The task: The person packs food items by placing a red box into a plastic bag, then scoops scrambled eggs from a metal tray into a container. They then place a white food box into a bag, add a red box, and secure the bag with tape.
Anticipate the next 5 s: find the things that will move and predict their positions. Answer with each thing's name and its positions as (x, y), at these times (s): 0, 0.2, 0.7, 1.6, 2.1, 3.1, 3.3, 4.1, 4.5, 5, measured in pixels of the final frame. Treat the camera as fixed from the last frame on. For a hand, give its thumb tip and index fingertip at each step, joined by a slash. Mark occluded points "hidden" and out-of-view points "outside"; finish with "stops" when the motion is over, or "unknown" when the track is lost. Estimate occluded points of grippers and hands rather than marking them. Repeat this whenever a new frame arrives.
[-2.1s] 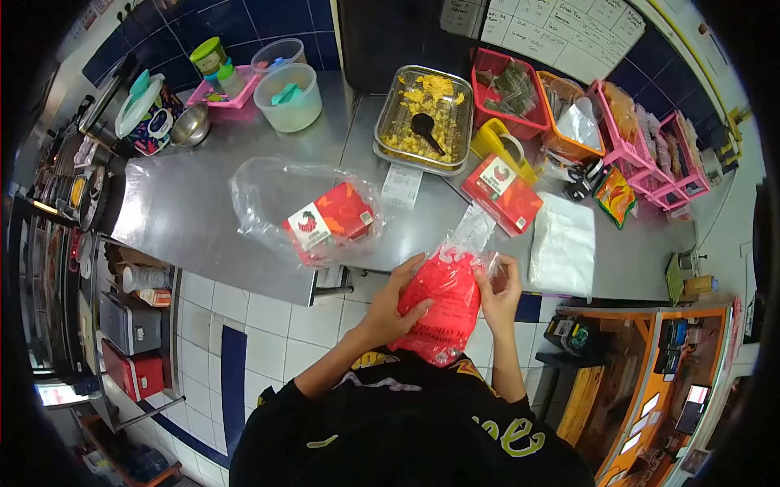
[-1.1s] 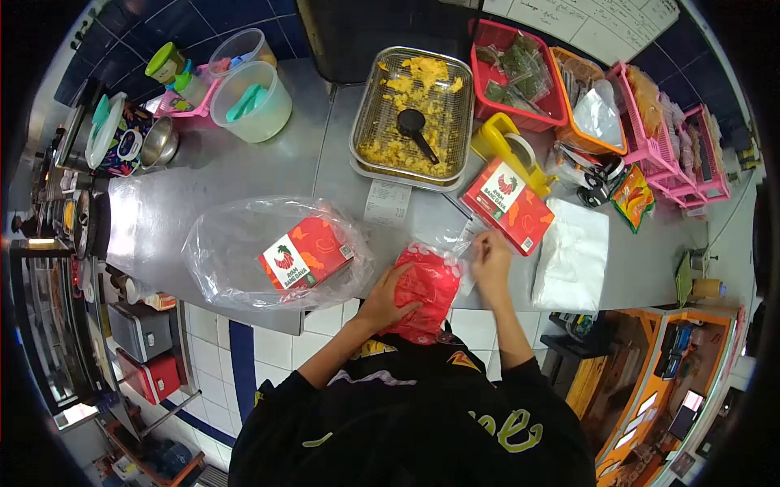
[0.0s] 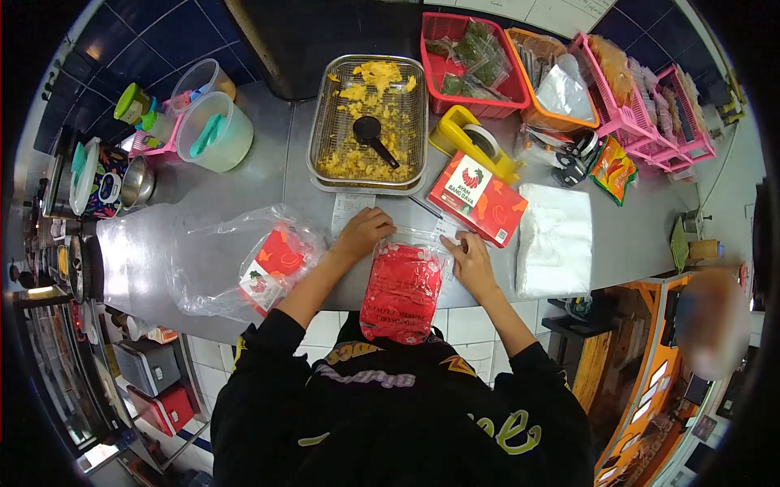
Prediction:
red packet of plastic gloves: (402, 286) (401, 287) (400, 291) (401, 300) (399, 297) (398, 295) (396, 294) (400, 295) (412, 279) (578, 92)
clear plastic glove: hidden hidden hidden hidden hidden hidden (406, 243) (438, 226) (527, 269) (461, 355)
left hand: (386, 236)/(393, 230) (386, 241)/(392, 232) (391, 239)/(391, 225) (399, 271)/(396, 268) (395, 254)/(402, 237) (390, 253)/(398, 238) (396, 257)/(402, 242) (406, 266)/(402, 252) (407, 263)/(413, 239) (562, 64)/(545, 59)
right hand: (459, 255)/(445, 240) (452, 254)/(441, 232) (430, 253)/(433, 235) (414, 257)/(413, 247) (417, 256)/(413, 242) (412, 257)/(406, 251) (417, 250)/(413, 249) (499, 201)/(501, 205) (587, 258)/(575, 255) (454, 362)/(453, 361)

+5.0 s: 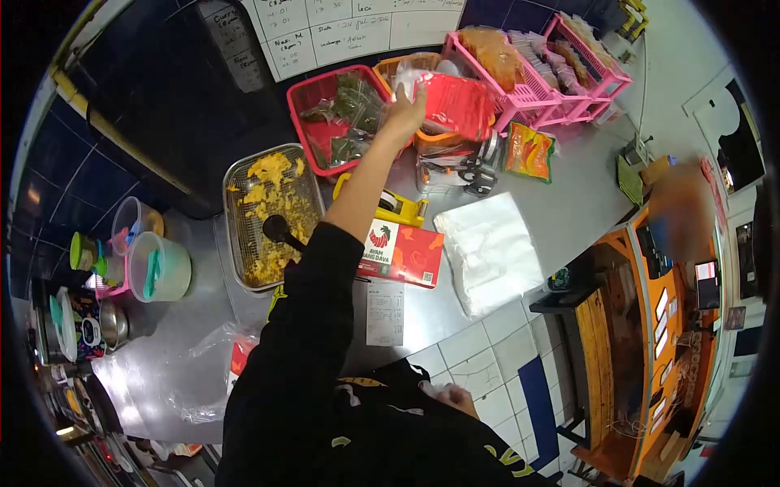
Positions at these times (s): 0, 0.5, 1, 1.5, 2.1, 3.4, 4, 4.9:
clear plastic glove: (436, 391) (330, 298) hidden hidden hidden hidden hidden hidden
clear plastic bag with red food box: (227, 368) (227, 368) (243, 383) (232, 389) (235, 392) (201, 417) (231, 401) (211, 399)
left hand: (424, 86)/(409, 87) (187, 390)/(176, 386) (195, 466)/(178, 452) (199, 451)/(170, 437) (186, 459)/(167, 449) (131, 424)/(109, 415) (149, 433)/(131, 425) (123, 410)/(106, 406)
right hand: (431, 399)/(432, 398) (351, 303)/(330, 274) (247, 422)/(239, 416) (233, 426)/(222, 424) (256, 439)/(256, 435) (250, 441)/(240, 440) (224, 404)/(208, 403) (192, 409)/(182, 401)

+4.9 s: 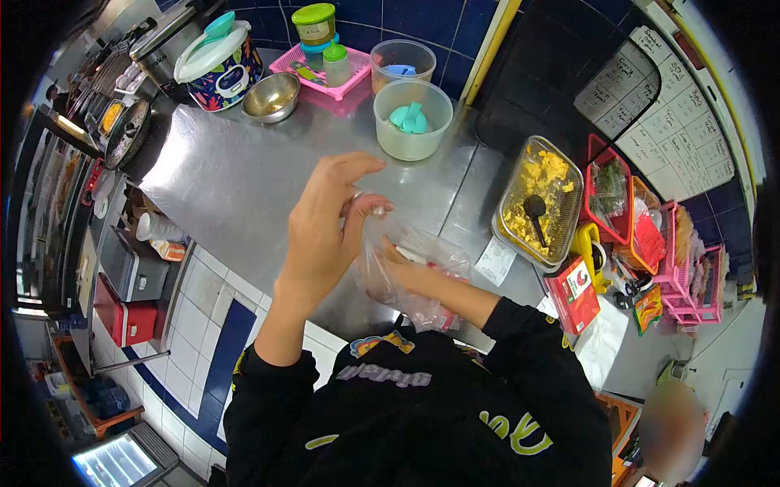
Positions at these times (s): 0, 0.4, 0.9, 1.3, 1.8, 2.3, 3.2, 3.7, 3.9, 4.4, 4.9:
clear plastic bag with red food box: (414, 275) (415, 280) (442, 291) (437, 263) (447, 252) (532, 293) (452, 294) (451, 296) (459, 296) (465, 294) (470, 296)
left hand: (373, 194)/(373, 163) (335, 172)/(336, 138) (426, 292)/(399, 214) (453, 266)/(429, 226) (419, 222)/(432, 228) (540, 227)/(530, 224) (446, 295)/(435, 285) (438, 291)/(430, 292) (442, 292)/(433, 291) (444, 302)/(445, 296) (456, 303)/(462, 297)
right hand: (349, 259)/(340, 241) (509, 335)/(520, 323) (458, 243)/(457, 207) (320, 331)/(319, 322) (491, 318)/(531, 283) (597, 286)/(559, 268) (619, 260)/(619, 259) (617, 264)/(618, 262) (620, 264)/(620, 264) (639, 269)/(640, 266) (612, 280)/(609, 278)

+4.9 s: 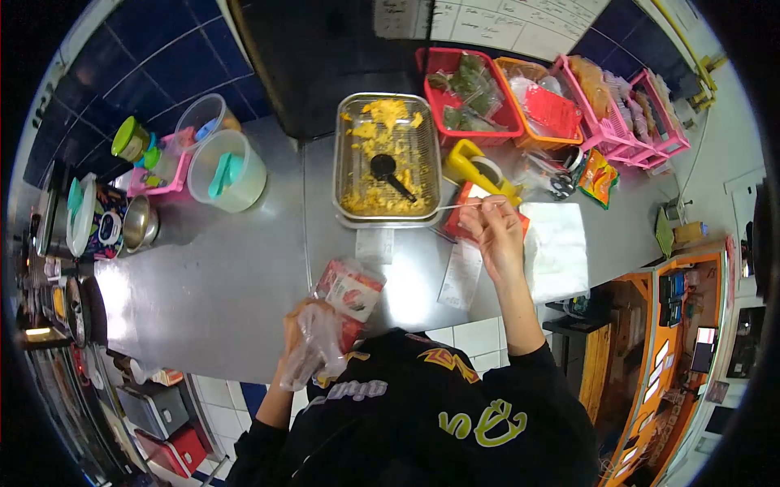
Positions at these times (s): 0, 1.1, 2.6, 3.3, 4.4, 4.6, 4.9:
clear plastic bag with red food box: (341, 307) (340, 305) (351, 295) (318, 297) (332, 292) stops
thin cable tie: (469, 205) (327, 316) (338, 302) hidden hidden hidden hidden
white paper receipt: (374, 245) (374, 245) (374, 245) (374, 245) (564, 230) (568, 234) (575, 237)
stack of white plastic bags: (555, 251) (555, 251) (555, 251) (555, 251) (590, 237) (622, 233) (632, 230)
left hand: (331, 320)/(331, 313) (322, 317)/(319, 301) (329, 318)/(327, 312) (247, 288)/(204, 280) (558, 228)/(557, 218) (562, 229)/(561, 218) (568, 224)/(569, 215)
right hand: (489, 203)/(484, 203) (339, 320)/(334, 315) (348, 302)/(343, 304) (379, 252)/(392, 239) (562, 269)/(567, 237) (596, 245)/(601, 221) (571, 196)/(581, 183)

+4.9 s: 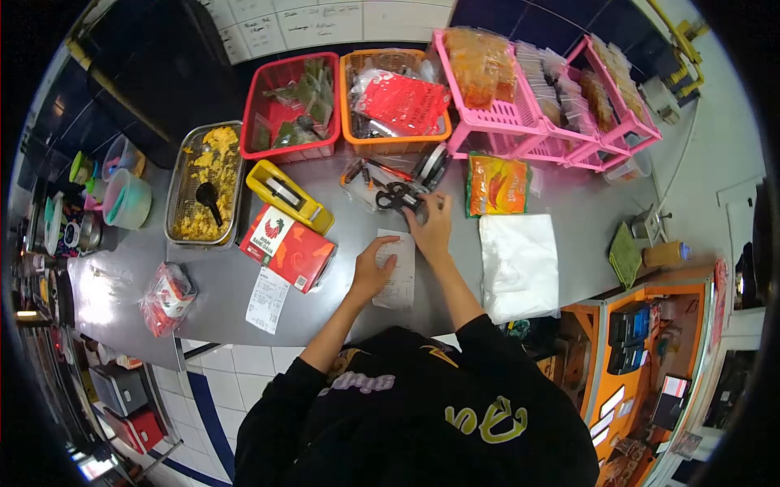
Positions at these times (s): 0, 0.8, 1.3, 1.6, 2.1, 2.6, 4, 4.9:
white paper receipt: (395, 269) (420, 273) (435, 264) (439, 267) (445, 257) (442, 238) (442, 253) (383, 258)
black tape dispenser: (428, 177) (447, 177) (447, 177) (447, 177) (447, 177) (447, 177) (447, 177) (422, 181)
orange and green packet: (497, 185) (495, 177) (480, 142) stops
left hand: (393, 250)/(397, 238) (414, 256)/(418, 248) (425, 246)/(420, 235) (431, 246)/(429, 242) (430, 238)/(432, 232) (432, 224)/(436, 218) (441, 241)/(438, 237) (390, 277)/(376, 252)
right hand: (407, 212)/(423, 194) (508, 162)/(504, 159) (466, 197)/(465, 195) (439, 211)/(438, 213) (444, 212)/(443, 213) (450, 216)/(450, 219) (437, 211)/(451, 202) (450, 187)/(442, 193)

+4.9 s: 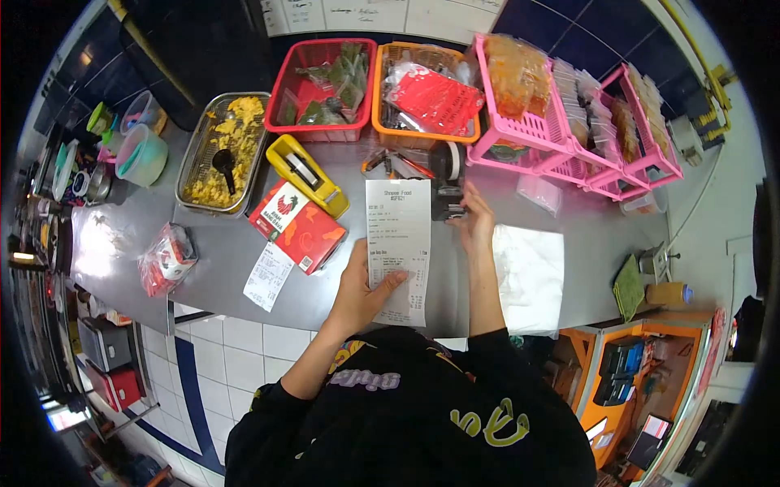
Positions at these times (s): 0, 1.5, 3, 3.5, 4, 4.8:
clear plastic bag with red food box: (167, 259) (167, 259) (167, 259) (167, 275) (153, 284) (283, 409)
white paper receipt: (397, 250) (114, 249) (171, 250) (172, 251) (153, 260) (308, 417)
left hand: (400, 270)/(390, 243) (92, 243)/(91, 237) (154, 227)/(161, 225) (152, 237)/(164, 237) (133, 240)/(145, 236) (224, 358)/(257, 356)
right hand: (472, 191)/(462, 195) (146, 279)/(152, 282) (184, 278)/(190, 280) (186, 269)/(196, 257) (170, 269)/(179, 243) (332, 468)/(380, 439)

